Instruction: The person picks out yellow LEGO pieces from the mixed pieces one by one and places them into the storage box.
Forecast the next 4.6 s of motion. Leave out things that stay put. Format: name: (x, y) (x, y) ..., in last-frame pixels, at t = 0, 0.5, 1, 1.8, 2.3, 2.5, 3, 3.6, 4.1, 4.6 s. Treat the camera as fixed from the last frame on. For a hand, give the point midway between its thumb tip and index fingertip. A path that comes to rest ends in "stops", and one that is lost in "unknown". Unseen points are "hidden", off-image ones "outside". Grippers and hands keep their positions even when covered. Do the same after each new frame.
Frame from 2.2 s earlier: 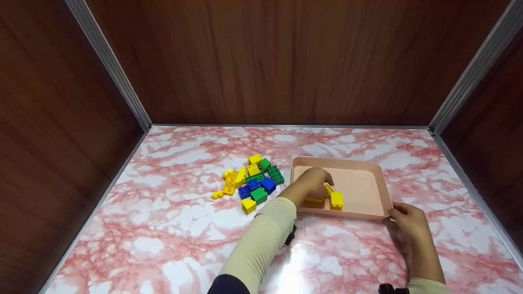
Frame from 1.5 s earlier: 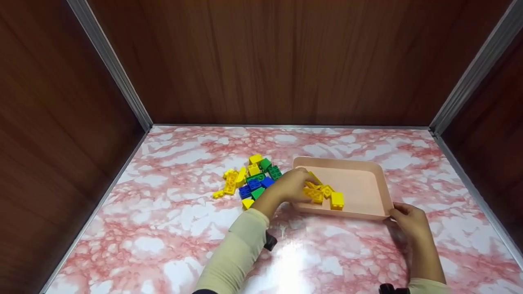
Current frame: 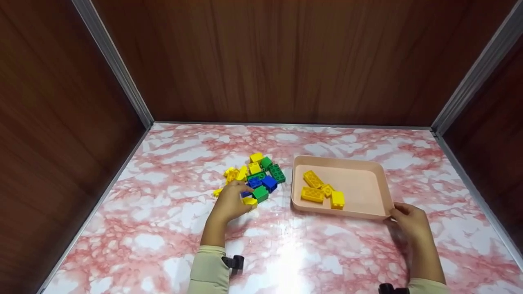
yellow square brick: (249, 203) (250, 202) (250, 202) (260, 197) (269, 189) (275, 185) (295, 179) (305, 175) (308, 182) (306, 182)
left hand: (259, 196) (260, 198) (260, 201) (270, 195) (279, 187) (286, 184) (305, 178) (312, 176) stops

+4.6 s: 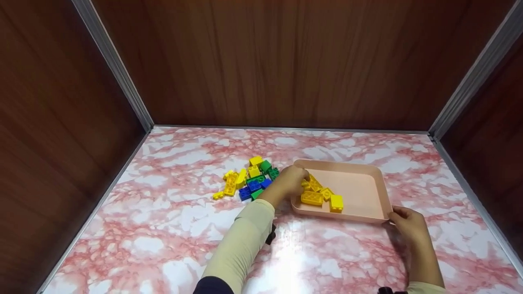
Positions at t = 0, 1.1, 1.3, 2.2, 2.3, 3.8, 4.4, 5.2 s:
long yellow brick: (230, 186) (230, 186) (230, 186) (229, 184) (231, 183) (233, 181) (244, 177) (282, 182)
left hand: (309, 182) (268, 183) (255, 181) (236, 179) (238, 179) (240, 178) (252, 176) (286, 181)

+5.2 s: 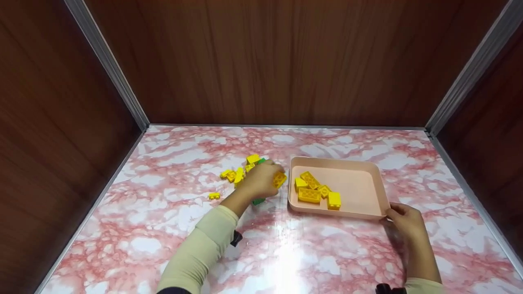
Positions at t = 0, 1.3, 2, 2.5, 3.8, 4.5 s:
long yellow brick: (279, 180) (328, 187) (328, 185) (325, 188) stops
left hand: (283, 179) (333, 186) (333, 183) (312, 178) (226, 187) (224, 190)

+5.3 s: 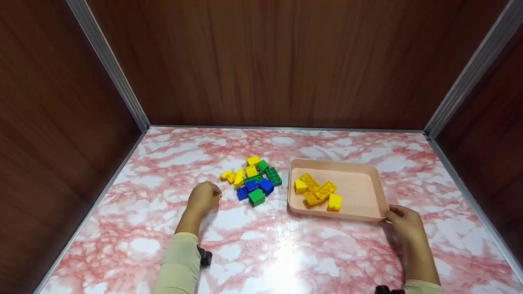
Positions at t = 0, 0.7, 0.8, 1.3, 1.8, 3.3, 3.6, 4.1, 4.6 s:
tiny yellow piece: (218, 195) hidden hidden hidden (286, 192) hidden (296, 207) stops
left hand: (225, 193) (231, 188) (234, 187) (258, 186) (292, 188) (309, 196) (303, 192) (283, 186) (253, 179)

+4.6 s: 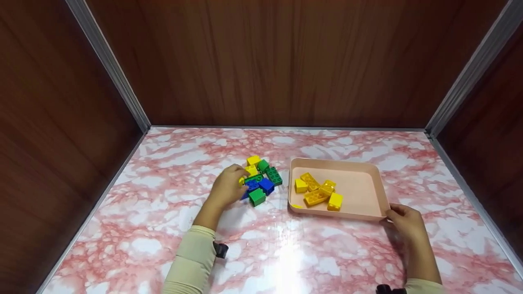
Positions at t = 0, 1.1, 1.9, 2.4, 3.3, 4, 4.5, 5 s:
small yellow square plate: hidden (226, 175) (225, 173) (221, 171) (255, 180) (286, 188) (297, 195) (303, 198)
left hand: (253, 178) (233, 173) (230, 170) (228, 169) (260, 177) (291, 186) (303, 192) (307, 193)

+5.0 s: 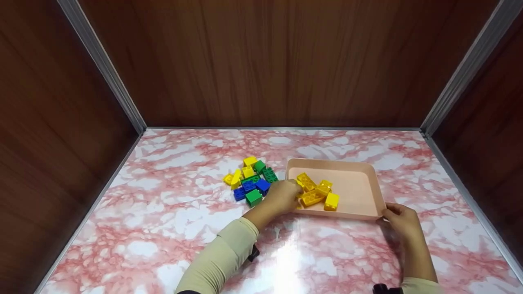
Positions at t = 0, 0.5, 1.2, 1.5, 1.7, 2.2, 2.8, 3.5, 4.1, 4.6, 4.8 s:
left hand: (303, 194) (305, 195) (294, 189) (276, 182) (265, 177) (244, 172) (245, 170) (244, 171) (241, 168) (247, 166) (251, 166)

